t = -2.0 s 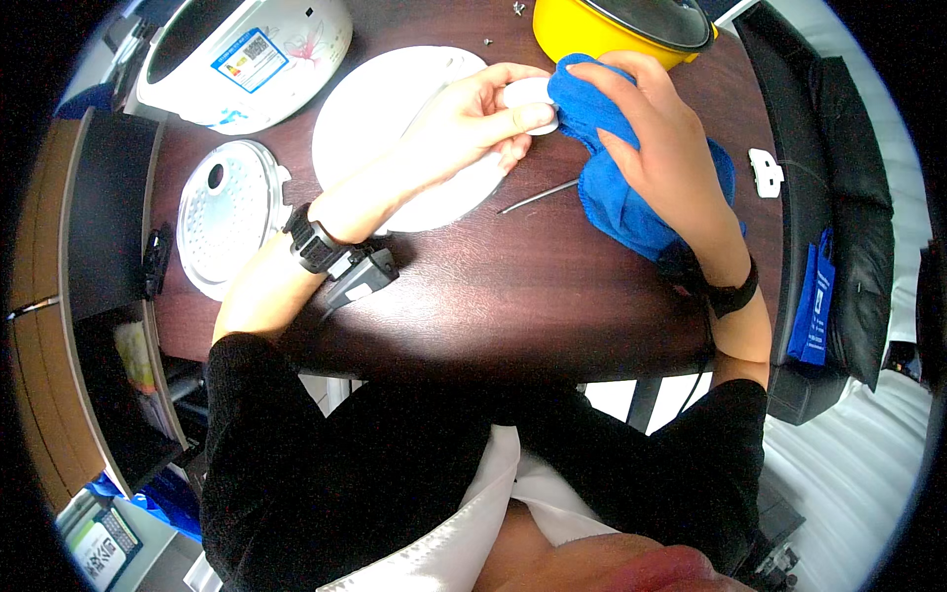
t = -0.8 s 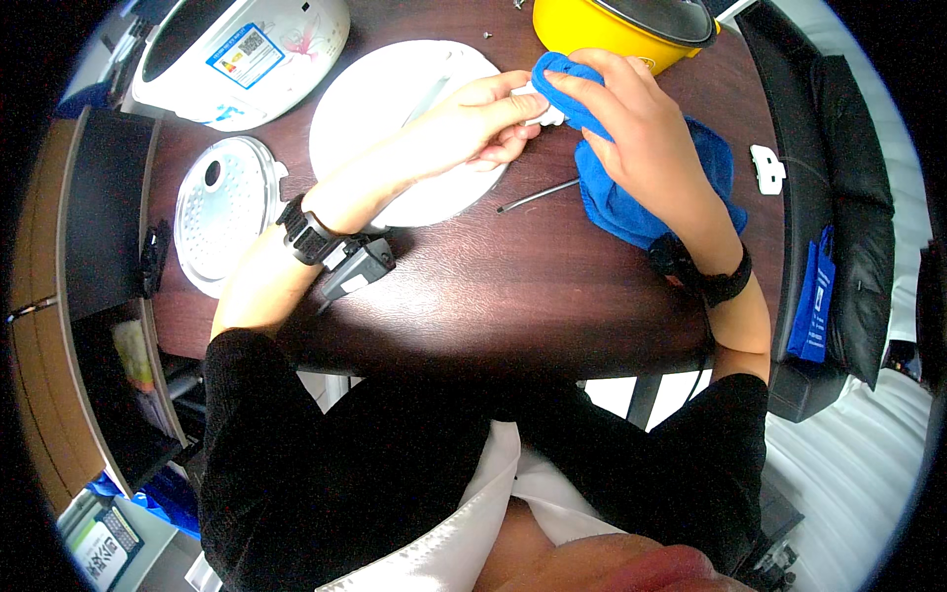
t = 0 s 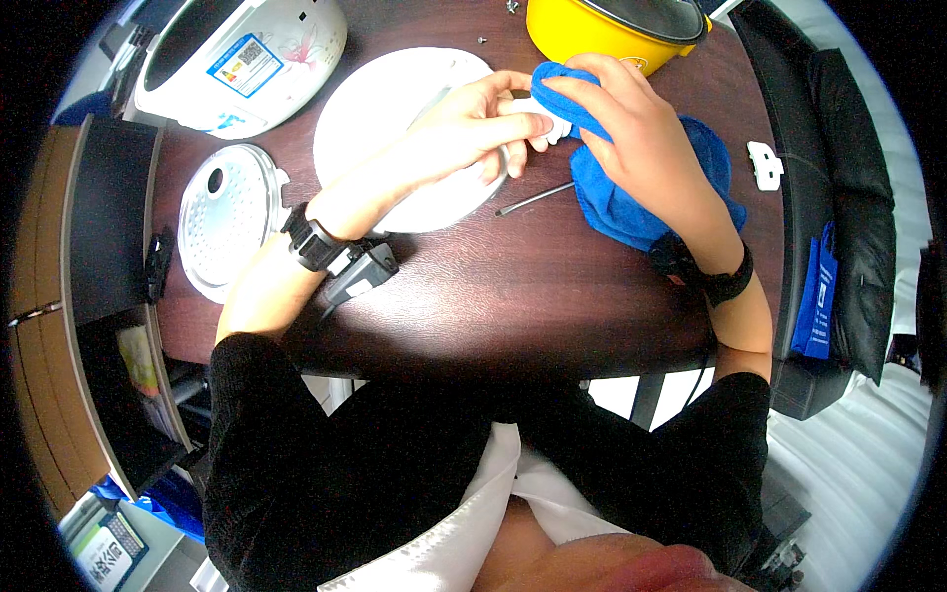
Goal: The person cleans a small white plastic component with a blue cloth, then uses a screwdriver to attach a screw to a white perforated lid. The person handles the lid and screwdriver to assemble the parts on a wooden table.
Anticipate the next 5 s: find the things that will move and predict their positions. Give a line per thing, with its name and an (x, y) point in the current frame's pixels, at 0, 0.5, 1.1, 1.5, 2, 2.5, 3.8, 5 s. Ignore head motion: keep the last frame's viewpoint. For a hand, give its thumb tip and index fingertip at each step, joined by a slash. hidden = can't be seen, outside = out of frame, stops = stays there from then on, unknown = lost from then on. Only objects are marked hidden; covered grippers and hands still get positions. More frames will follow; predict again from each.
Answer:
left hand: (548, 111)/(548, 117) (526, 87)/(535, 123) (546, 115)/(541, 142) (554, 143)/(552, 122) (549, 140)/(560, 126) (547, 138)/(555, 136) (546, 111)/(553, 128) (553, 127)/(560, 121)
right hand: (584, 127)/(555, 82) (581, 129)/(547, 84) (586, 130)/(554, 90) (590, 127)/(548, 85) (595, 124)/(548, 87) (595, 125)/(552, 94) (615, 116)/(569, 69) (583, 129)/(548, 89)

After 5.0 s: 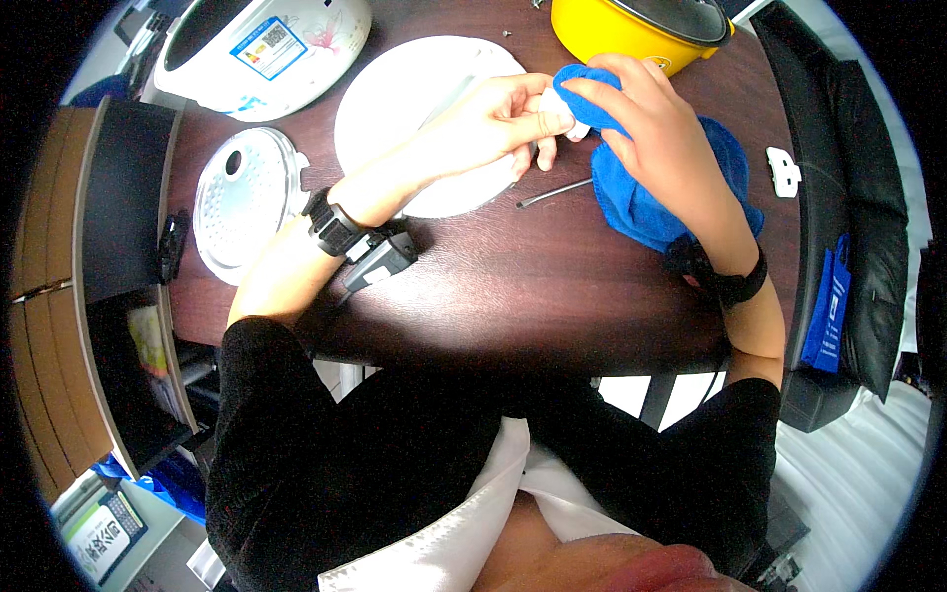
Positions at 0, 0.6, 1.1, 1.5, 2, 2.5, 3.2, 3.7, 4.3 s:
small white plastic component: (562, 111) (564, 106) (582, 113) (563, 88) (567, 108) (577, 110) (577, 118) stops
left hand: (577, 120)/(583, 115) (563, 90)/(575, 94) (576, 121)/(581, 131) (558, 78)/(569, 92) (574, 121)/(569, 130) (574, 110)/(570, 140) (571, 115)/(578, 123) (574, 116)/(572, 127) (576, 130)/(573, 139)
right hand: (606, 124)/(573, 83) (612, 124)/(576, 77) (613, 111)/(581, 78) (629, 111)/(595, 59) (616, 112)/(580, 76) (629, 113)/(594, 68) (608, 124)/(583, 94) (621, 117)/(596, 76) (631, 110)/(603, 78)

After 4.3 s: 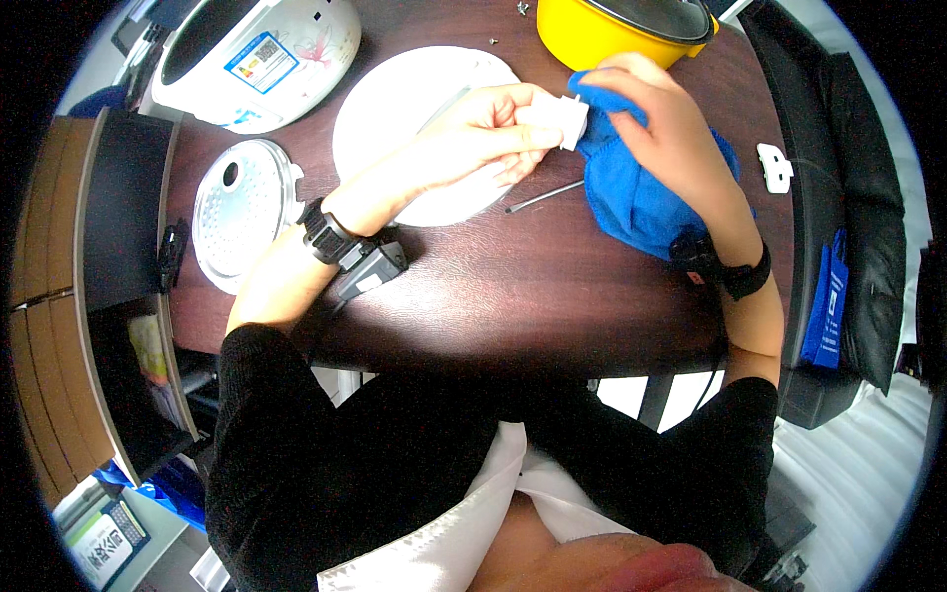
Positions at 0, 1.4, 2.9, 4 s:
small white plastic component: (559, 120) (546, 97) stops
left hand: (560, 133)/(559, 141) (545, 89)/(541, 125) (538, 79)/(554, 112) (548, 96)/(563, 94)
right hand: (616, 111)/(587, 81) (612, 156)/(577, 118) (621, 139)/(594, 99) (603, 129)/(576, 81)

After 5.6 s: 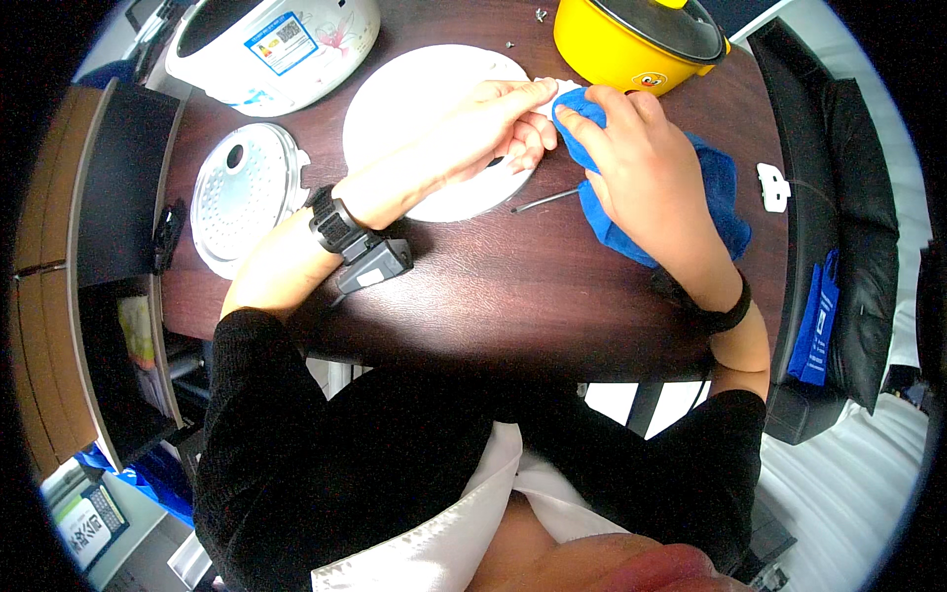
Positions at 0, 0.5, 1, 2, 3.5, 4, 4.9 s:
small white plastic component: (552, 99) (556, 119) (558, 117) (564, 95) (563, 96) (568, 127) (549, 96)
left hand: (551, 81)/(556, 129) (549, 89)/(558, 132) (564, 112)/(574, 121) (548, 81)/(560, 118) (560, 110)/(573, 83) (576, 160)/(585, 110) (549, 113)/(560, 116)
right hand: (589, 152)/(570, 114) (605, 152)/(586, 101) (607, 144)/(588, 97) (634, 131)/(614, 85) (627, 173)/(599, 135) (643, 141)/(625, 90) (648, 135)/(628, 85)

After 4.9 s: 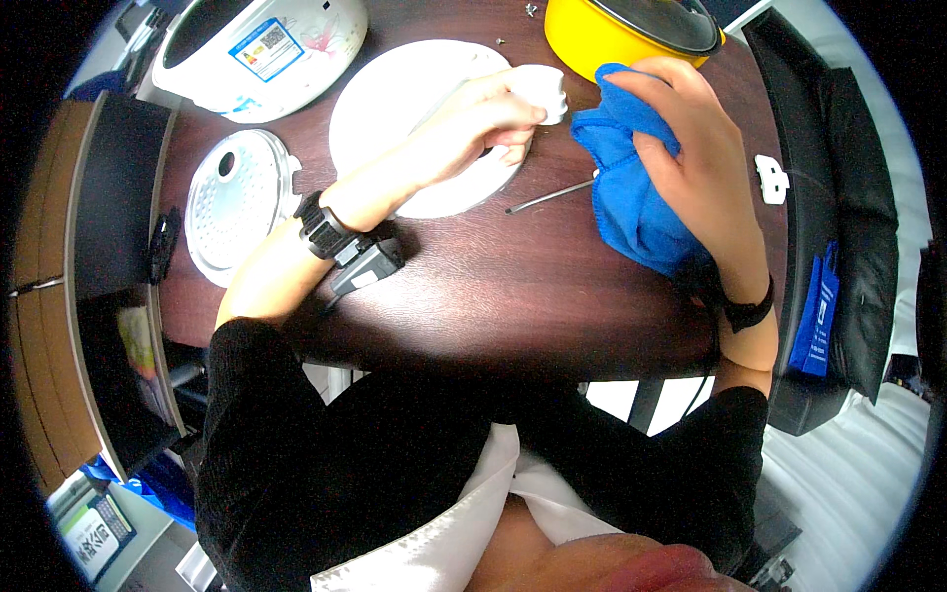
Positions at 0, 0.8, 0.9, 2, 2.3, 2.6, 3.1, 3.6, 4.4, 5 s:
small white plastic component: (539, 93) (532, 111) (532, 109) (555, 123) (565, 136) (567, 143) (565, 144) (562, 150) (566, 154) (569, 163)
blue cloth: (639, 178) (637, 193) (634, 193) (656, 180) (659, 185) (649, 174) stops
left hand: (539, 110)/(551, 113) (523, 98)/(546, 145) (523, 98)/(547, 145) (557, 150)/(581, 119) (567, 170)/(581, 129) (569, 174)/(580, 140) (566, 179)/(578, 144) (557, 182)/(576, 144) (556, 186)/(579, 152) (555, 193)/(582, 151)
right hand: (641, 130)/(619, 79) (602, 163)/(575, 116) (604, 160)/(578, 113) (675, 125)/(658, 77) (670, 123)/(670, 70) (594, 173)/(589, 133) (589, 168)/(591, 133) (587, 175)/(593, 148) (587, 175)/(593, 146) (587, 183)/(595, 156)

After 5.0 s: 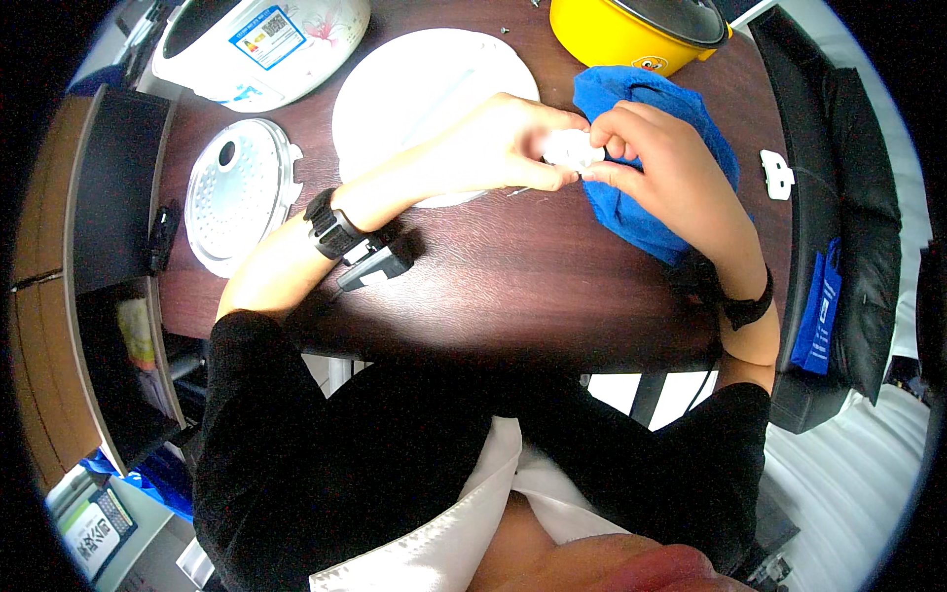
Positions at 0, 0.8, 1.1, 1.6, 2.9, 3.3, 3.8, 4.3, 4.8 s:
small white plastic component: (573, 149) (571, 136) (572, 145) (566, 157) (561, 167) stops
left hand: (559, 180)/(586, 139) (565, 172)/(584, 133) (563, 179)/(585, 139) (555, 184)/(580, 154) (558, 194)/(571, 173) (550, 202)/(574, 178) (540, 196)/(562, 174) (550, 193)/(571, 172) (556, 195)/(571, 174)
right hand: (592, 170)/(599, 143) (594, 150)/(606, 134) (594, 165)/(609, 145) (584, 173)/(603, 151) (583, 184)/(605, 176) (583, 201)/(604, 190) (580, 194)/(602, 188) (582, 189)/(606, 184) (578, 179)/(597, 184)

